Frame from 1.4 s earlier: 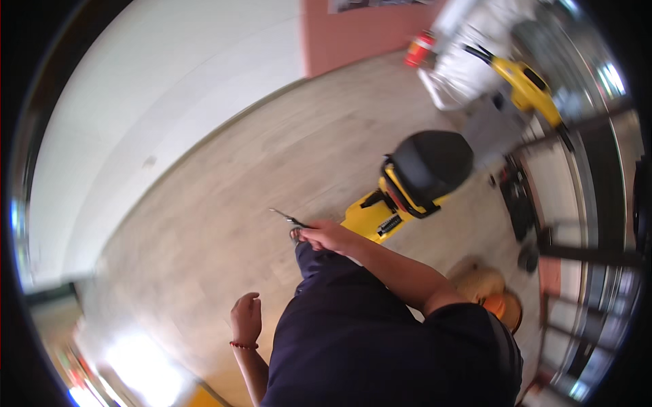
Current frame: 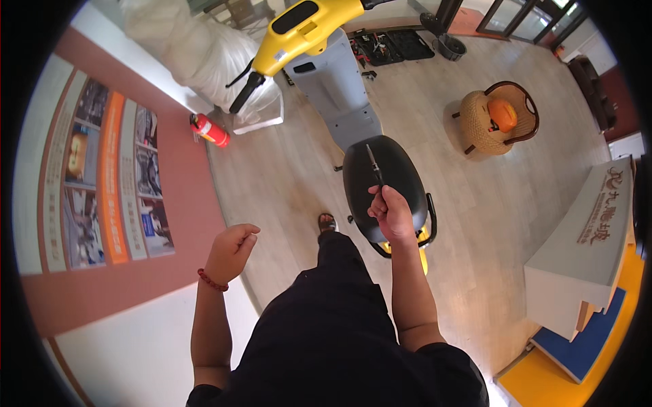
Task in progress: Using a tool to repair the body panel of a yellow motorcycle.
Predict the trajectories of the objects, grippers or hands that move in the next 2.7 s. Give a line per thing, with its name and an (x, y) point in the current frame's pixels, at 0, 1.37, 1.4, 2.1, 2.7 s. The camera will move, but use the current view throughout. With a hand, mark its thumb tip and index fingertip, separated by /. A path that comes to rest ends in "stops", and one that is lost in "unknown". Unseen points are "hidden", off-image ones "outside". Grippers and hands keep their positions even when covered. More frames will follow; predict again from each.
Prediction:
black-handled screwdriver: (377, 173) (381, 95) (378, 93) (370, 84) (380, 99)
yellow motorcycle handlebar: (304, 27) (312, 42) (313, 43) (316, 42) (302, 40)
left hand: (251, 238)/(255, 232) (260, 106)/(255, 101) (260, 107)/(256, 102) (264, 107)/(262, 100) (257, 103)/(253, 97)
right hand: (385, 187)/(371, 192) (386, 103)/(372, 105) (384, 100)/(370, 102) (375, 90)/(362, 94) (386, 107)/(374, 113)

